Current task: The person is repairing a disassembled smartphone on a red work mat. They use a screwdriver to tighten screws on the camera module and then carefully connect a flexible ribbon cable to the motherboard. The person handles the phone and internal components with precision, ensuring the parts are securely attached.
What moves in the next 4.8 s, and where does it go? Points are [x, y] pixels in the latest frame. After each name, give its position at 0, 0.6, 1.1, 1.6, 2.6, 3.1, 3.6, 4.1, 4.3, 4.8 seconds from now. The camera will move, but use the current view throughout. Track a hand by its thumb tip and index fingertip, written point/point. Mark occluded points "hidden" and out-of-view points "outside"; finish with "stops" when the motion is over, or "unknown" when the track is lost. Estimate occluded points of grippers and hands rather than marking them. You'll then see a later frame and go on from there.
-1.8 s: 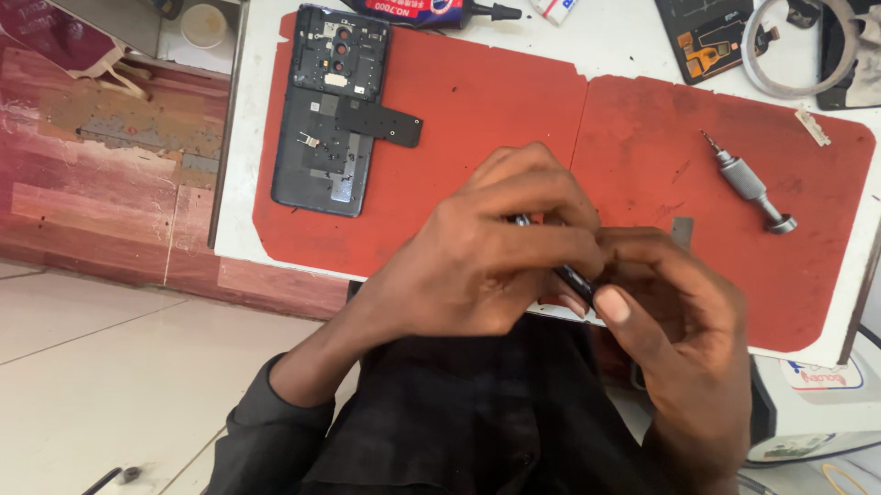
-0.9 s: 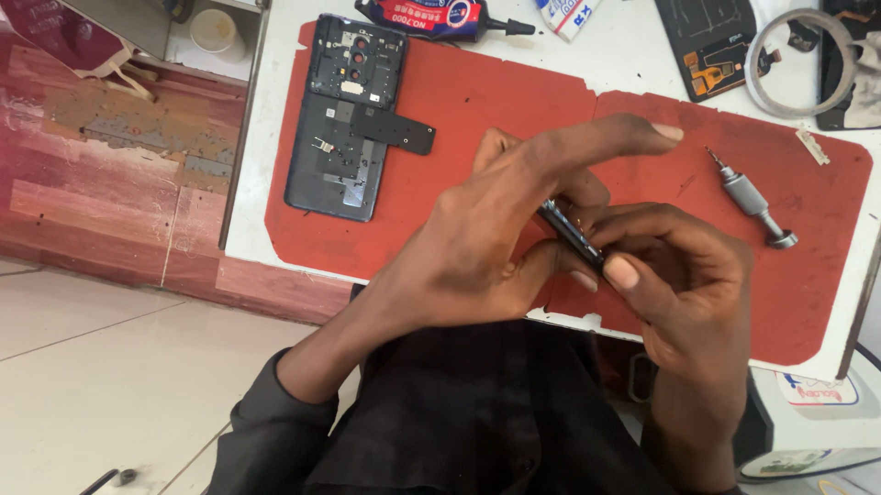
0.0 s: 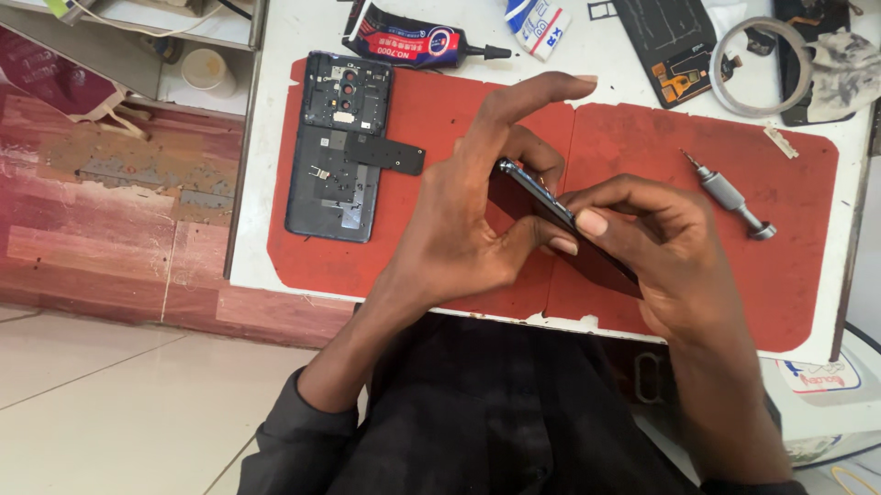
opened smartphone with exposed motherboard and battery: [564, 227] [562, 226] [565, 226] [551, 227] [564, 281] [573, 214] [564, 217] [560, 247] [570, 261] [562, 213]
left hand: [535, 223]/[563, 89] [547, 218]/[565, 101] [532, 213]/[574, 115] [546, 236]/[588, 141] [573, 288]/[603, 181] [501, 159]/[468, 88] [549, 219]/[504, 131] [539, 225]/[518, 125] [547, 236]/[536, 135] [529, 213]/[508, 130]
right hand: [589, 219]/[573, 211] [585, 210]/[570, 213] [590, 208]/[572, 213] [586, 241]/[579, 226] [614, 314]/[596, 268] [620, 254]/[578, 205] [536, 276]/[564, 224] [654, 221]/[652, 164] [639, 217]/[629, 168] [623, 177]/[615, 148]

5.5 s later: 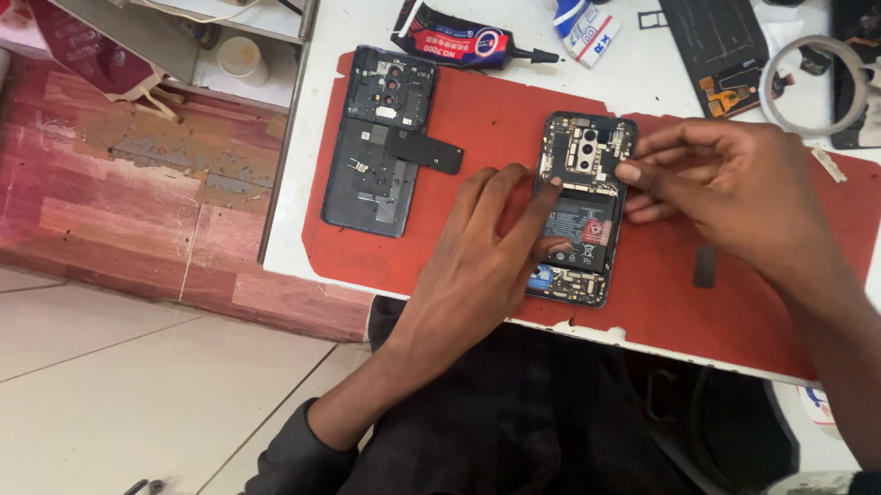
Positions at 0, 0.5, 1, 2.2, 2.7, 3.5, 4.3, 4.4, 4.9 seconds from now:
left hand: [563, 247]/[555, 184] [564, 246]/[553, 181] [538, 248]/[561, 181] [562, 253]/[560, 168] [568, 249]/[563, 164] [582, 262]/[594, 183] [580, 264]/[595, 184] [586, 261]/[599, 180] [587, 257]/[603, 180]
right hand: [636, 168]/[636, 152] [633, 160]/[633, 149] [591, 183]/[624, 114] [627, 177]/[624, 143] [630, 182]/[605, 163] [639, 170]/[624, 152] [631, 187]/[618, 165] stops

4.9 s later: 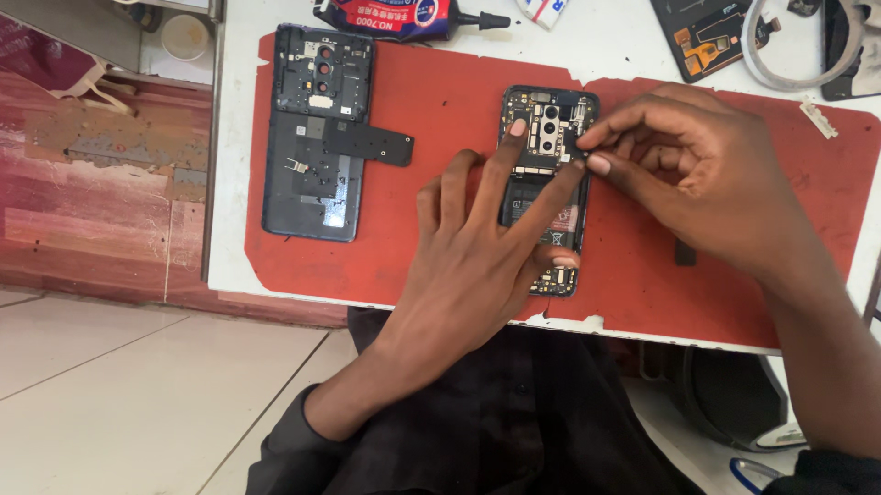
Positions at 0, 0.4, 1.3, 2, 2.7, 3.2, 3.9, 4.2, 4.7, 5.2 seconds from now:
left hand: [560, 249]/[570, 163] [568, 252]/[548, 154] [589, 240]/[581, 148] [575, 235]/[567, 189] [585, 235]/[569, 161] [574, 196]/[569, 166] [557, 202]/[567, 168] [550, 214]/[570, 177] [539, 220]/[570, 174] [542, 198]/[534, 168]
right hand: [600, 166]/[589, 139] [603, 173]/[588, 154] [604, 176]/[598, 148] [606, 171]/[596, 148] [603, 171]/[591, 144] [605, 180]/[596, 155] [623, 140]/[618, 106] [603, 162]/[581, 147] [599, 158]/[596, 137] [583, 157]/[579, 141]

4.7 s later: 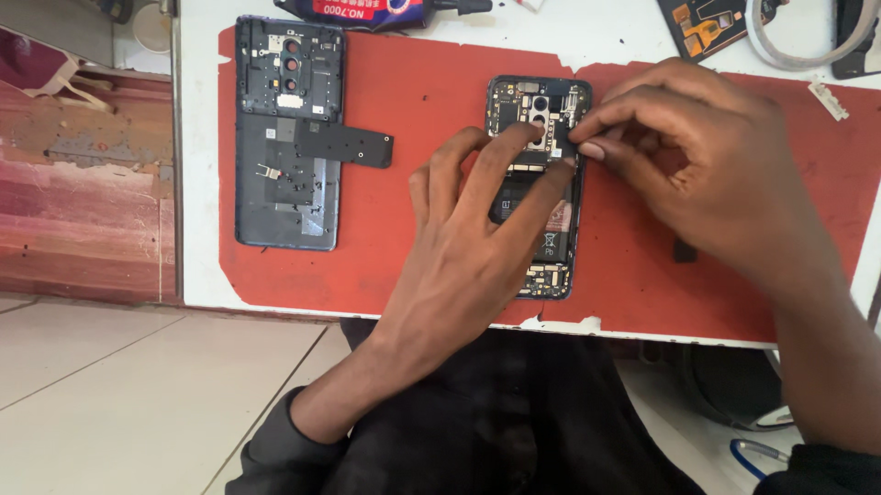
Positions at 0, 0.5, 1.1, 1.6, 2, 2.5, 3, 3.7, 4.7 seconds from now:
left hand: [532, 220]/[564, 171] [534, 198]/[524, 165] [542, 204]/[543, 163] [529, 212]/[553, 164] [535, 215]/[554, 171] [534, 215]/[551, 168] [543, 204]/[535, 166] [534, 215]/[552, 173] [527, 177]/[528, 101]
right hand: [596, 151]/[592, 128] [578, 150]/[574, 133] [579, 142]/[572, 120] [582, 163]/[575, 128] [582, 166]/[576, 128] [590, 162]/[579, 128] [580, 170]/[585, 122] [578, 175]/[583, 124] [568, 173]/[582, 125]

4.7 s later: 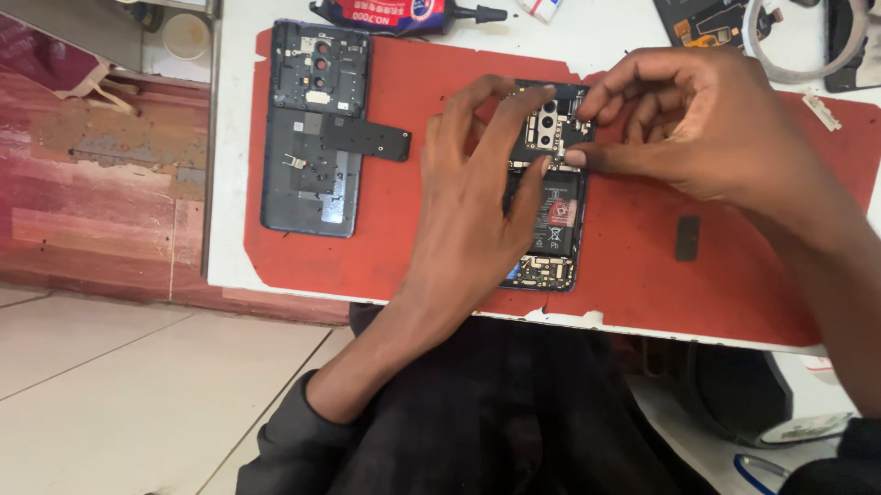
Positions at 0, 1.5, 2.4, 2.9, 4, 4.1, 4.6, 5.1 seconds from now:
left hand: [538, 168]/[541, 95] [545, 166]/[547, 59] [544, 167]/[551, 64] [544, 165]/[547, 65] [558, 162]/[562, 147] [559, 159]/[563, 143] [544, 169]/[556, 130] [540, 163]/[555, 132]
right hand: [577, 166]/[590, 122] [578, 166]/[589, 121] [584, 174]/[591, 126] [576, 167]/[590, 131] [603, 154]/[607, 126] [597, 152]/[602, 126] [590, 165]/[602, 123] [588, 163]/[602, 121]

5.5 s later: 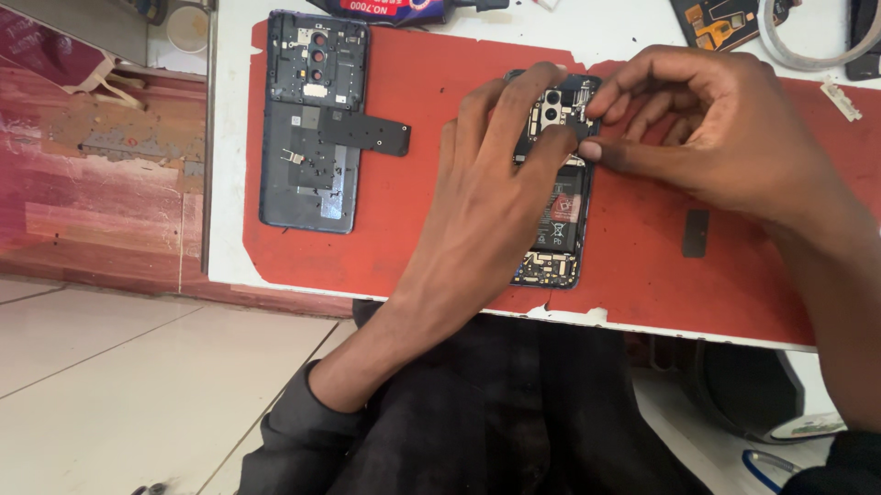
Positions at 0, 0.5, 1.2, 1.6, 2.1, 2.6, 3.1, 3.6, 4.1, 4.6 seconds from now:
left hand: [527, 170]/[560, 135] [559, 167]/[565, 142] [511, 178]/[556, 118] [543, 178]/[565, 115] [541, 166]/[552, 122] [539, 164]/[554, 136] [535, 180]/[571, 138] [545, 171]/[555, 124] [555, 157]/[551, 153] [559, 190]/[556, 119]
right hand: [594, 157]/[605, 118] [591, 158]/[597, 125] [606, 144]/[605, 118] [610, 142]/[607, 118] [609, 142]/[609, 119] [609, 141]/[608, 118] [612, 145]/[609, 122] [615, 140]/[608, 115] [615, 132]/[606, 103] [617, 126]/[614, 90]

